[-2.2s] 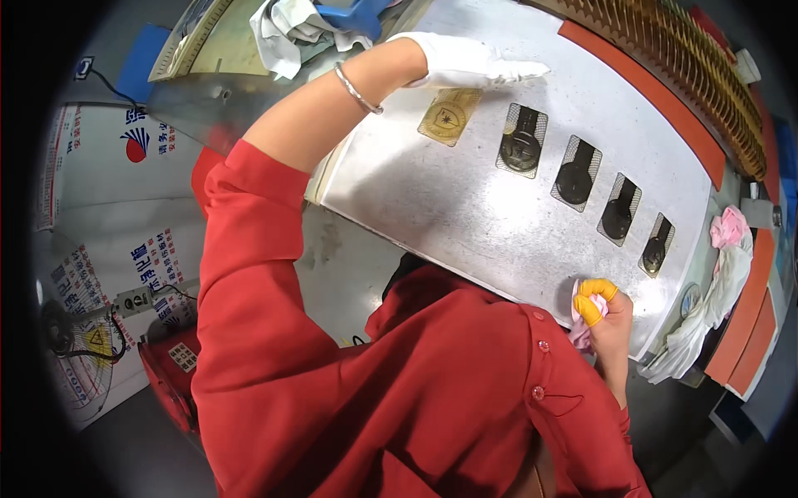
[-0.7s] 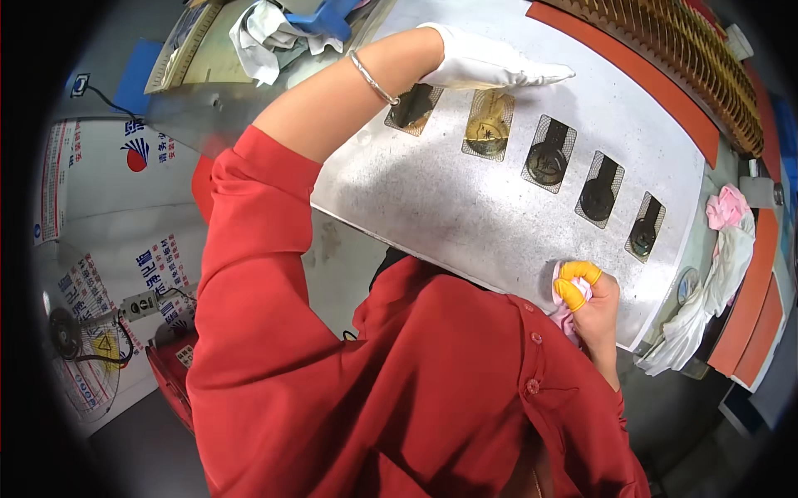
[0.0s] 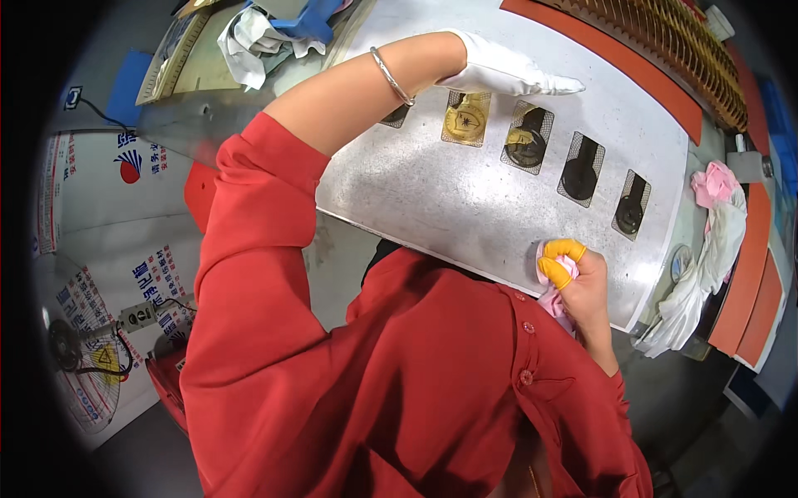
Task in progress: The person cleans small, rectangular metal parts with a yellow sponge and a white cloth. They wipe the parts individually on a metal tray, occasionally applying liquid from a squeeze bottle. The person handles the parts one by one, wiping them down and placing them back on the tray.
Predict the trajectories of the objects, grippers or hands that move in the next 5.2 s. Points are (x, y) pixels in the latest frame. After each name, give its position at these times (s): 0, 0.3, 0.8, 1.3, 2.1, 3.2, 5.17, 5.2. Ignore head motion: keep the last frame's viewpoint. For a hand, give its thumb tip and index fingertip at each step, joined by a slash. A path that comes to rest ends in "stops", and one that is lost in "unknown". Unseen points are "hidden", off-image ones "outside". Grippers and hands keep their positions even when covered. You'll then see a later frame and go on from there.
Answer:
small pink cloth: (554, 286) (558, 288) (574, 303) (587, 316) (594, 309) (593, 302) (735, 313) (733, 312)
left hand: (562, 93)/(568, 82) (510, 99)/(514, 67) (482, 94)/(491, 72) (600, 123)/(576, 96) (583, 110)/(577, 93) (657, 175)/(652, 158) (703, 190)/(681, 152) (695, 181)/(674, 140)
right hand: (539, 265)/(542, 258) (523, 209)/(531, 202) (492, 211)/(501, 210) (590, 284)/(594, 278) (588, 283)/(591, 276) (583, 280)/(584, 277) (751, 277)/(757, 273) (751, 275)/(758, 268)

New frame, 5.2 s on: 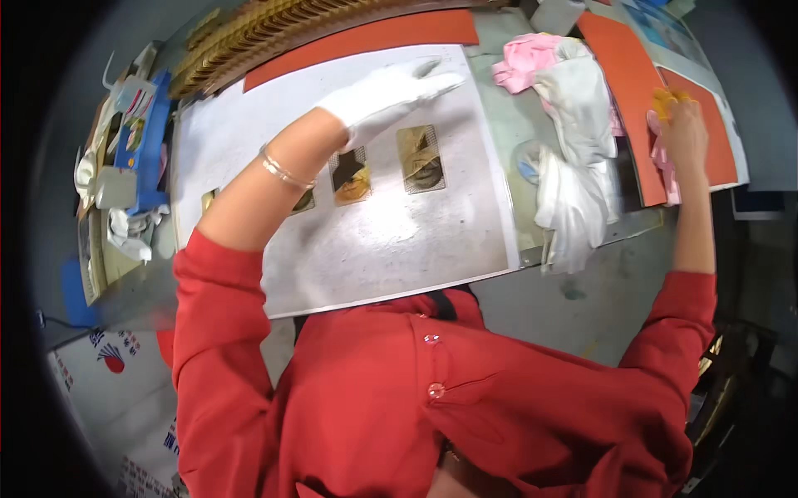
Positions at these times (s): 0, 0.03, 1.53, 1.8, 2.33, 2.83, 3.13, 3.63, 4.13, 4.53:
small pink cloth: (663, 159) (658, 160) (672, 172) (670, 169) (674, 173) (673, 117) (612, 14) (593, 28) (465, 157) (471, 159)
left hand: (464, 83)/(446, 68) (449, 84)/(429, 65) (480, 100)/(464, 92) (476, 98)/(455, 90) (493, 99)/(470, 87) (441, 146)/(414, 125) (431, 135)/(417, 113) (413, 189)/(398, 116) (425, 185)/(400, 117) (423, 185)/(400, 114)
right hand: (654, 112)/(659, 102) (648, 109)/(653, 97) (665, 127)/(674, 117) (659, 124)/(664, 116) (669, 125)/(672, 119) (665, 56)/(665, 52) outside (568, 6)/outside (441, 126)/(445, 120) (439, 137)/(444, 131)

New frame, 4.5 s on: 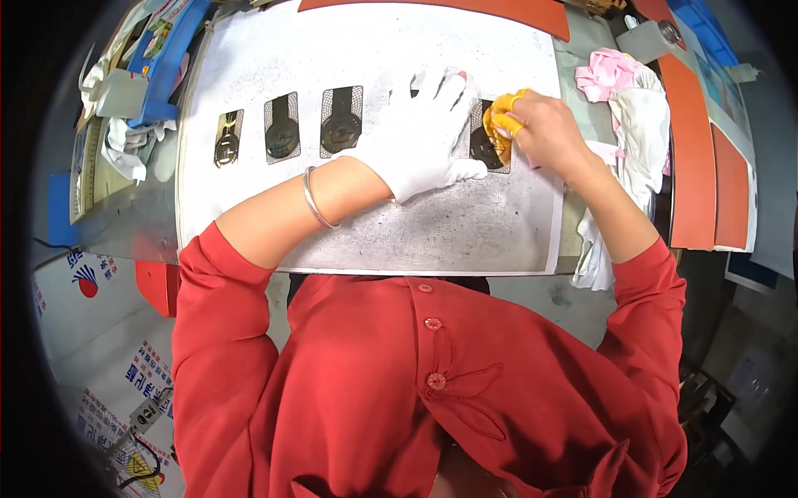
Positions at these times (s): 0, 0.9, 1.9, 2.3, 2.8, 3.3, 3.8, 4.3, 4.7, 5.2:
small pink cloth: (549, 154) (590, 147) (701, 203) (705, 201) (714, 199) stops
white cloth with round pad: (596, 253) (596, 253) (596, 253) (596, 253) (599, 235) (428, 273) (341, 264) (324, 265) (297, 264) (137, 189)
left hand: (477, 163)/(473, 83) (473, 164)/(472, 88) (505, 142)/(491, 73) (577, 111)/(540, 78) (397, 69)/(373, 22) (468, 284)/(483, 175) (360, 229)/(379, 207) (356, 292)/(363, 261) (256, 265)/(217, 195) (109, 158)/(149, 124)
right hand: (502, 119)/(508, 114) (517, 119)/(508, 114) (718, 156)/(721, 153) (708, 171)/(712, 164) (594, 182)/(609, 164) (471, 214)/(466, 183) (390, 224)/(393, 170) (311, 219)/(294, 185) (264, 250)/(280, 253) (131, 165)/(128, 149)

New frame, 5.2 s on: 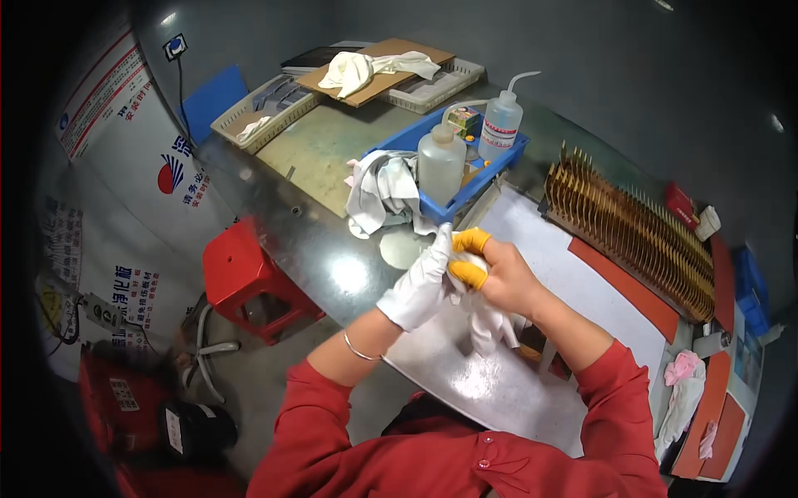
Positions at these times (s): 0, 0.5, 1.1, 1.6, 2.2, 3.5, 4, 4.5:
white cloth with round pad: (480, 305) (512, 162) (498, 152) (562, 182) (670, 445) (638, 455) (620, 420) (626, 421)
left hand: (439, 228)/(473, 242) (468, 180)/(432, 145) (459, 179)/(432, 152) (459, 176)/(416, 132) (690, 379)/(702, 373) (610, 398)/(638, 356) (598, 405)/(614, 363) (598, 403)/(619, 363)
right hand: (455, 261)/(455, 243) (516, 119)/(505, 111) (502, 106)/(491, 98) (569, 123)/(550, 121) (699, 404)/(697, 405) (637, 414)/(642, 408) (619, 371)/(625, 370) (625, 376)/(628, 371)

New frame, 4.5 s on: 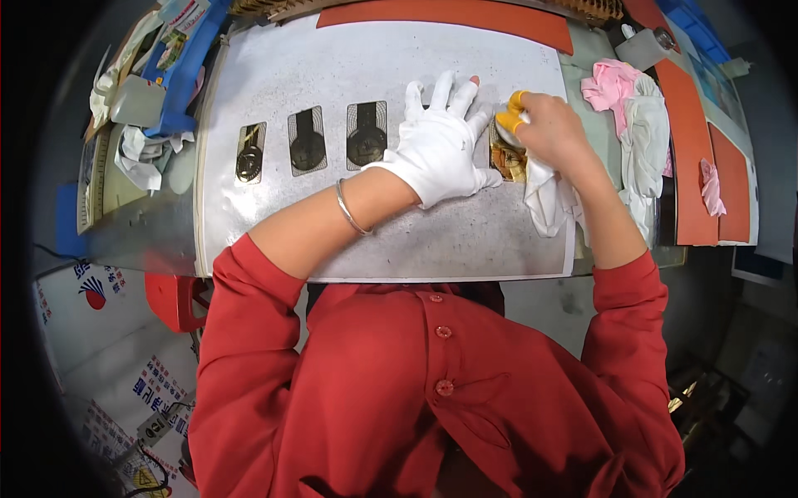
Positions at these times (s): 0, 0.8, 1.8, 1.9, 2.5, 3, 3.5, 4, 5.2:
white cloth with round pad: (544, 187) (552, 200) (612, 234) (610, 260) (579, 256) (547, 217) (541, 212) (551, 207) (589, 246)
left hand: (487, 173)/(486, 105) (492, 168)/(489, 104) (507, 122)/(504, 83) (545, 108)/(554, 83) (582, 117)/(560, 97) (490, 172)/(493, 104) (497, 168)/(501, 97) (498, 166)/(493, 104) (565, 114)/(554, 81)
right hand: (510, 120)/(516, 111) (517, 137)/(511, 127) (601, 166)/(601, 169) (605, 201)/(603, 201) (567, 210)/(570, 207) (514, 148)/(517, 146) (517, 149)/(516, 141) (536, 134)/(538, 122) (565, 177)/(571, 172)

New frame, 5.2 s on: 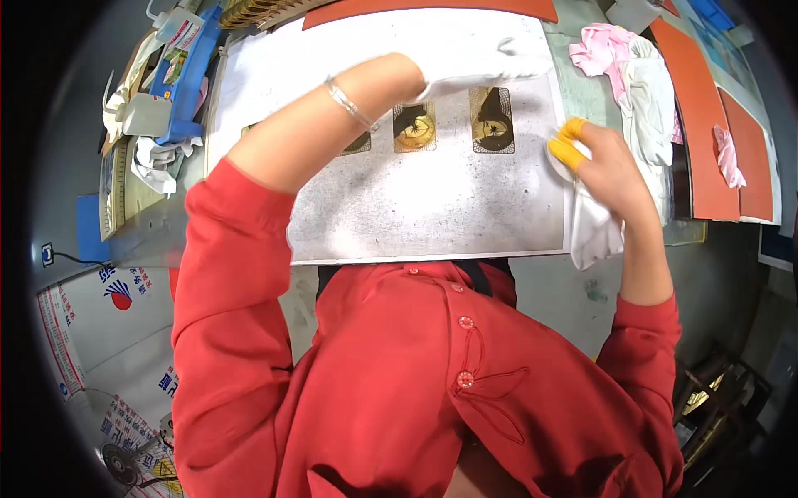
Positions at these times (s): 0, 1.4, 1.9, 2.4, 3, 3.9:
white cloth with round pad: (590, 218) (533, 211) (527, 235) (464, 156) (459, 194) (428, 181)
left hand: (541, 75)/(532, 47) (481, 152)/(473, 80) (462, 161)/(458, 69) (406, 148)/(385, 78) (404, 147)/(403, 83) (343, 158)/(320, 91)
right hand: (556, 144)/(564, 140) (489, 138)/(513, 141) (497, 180)/(515, 174) (419, 88)/(437, 81) (427, 124)/(439, 119) (361, 113)/(387, 103)

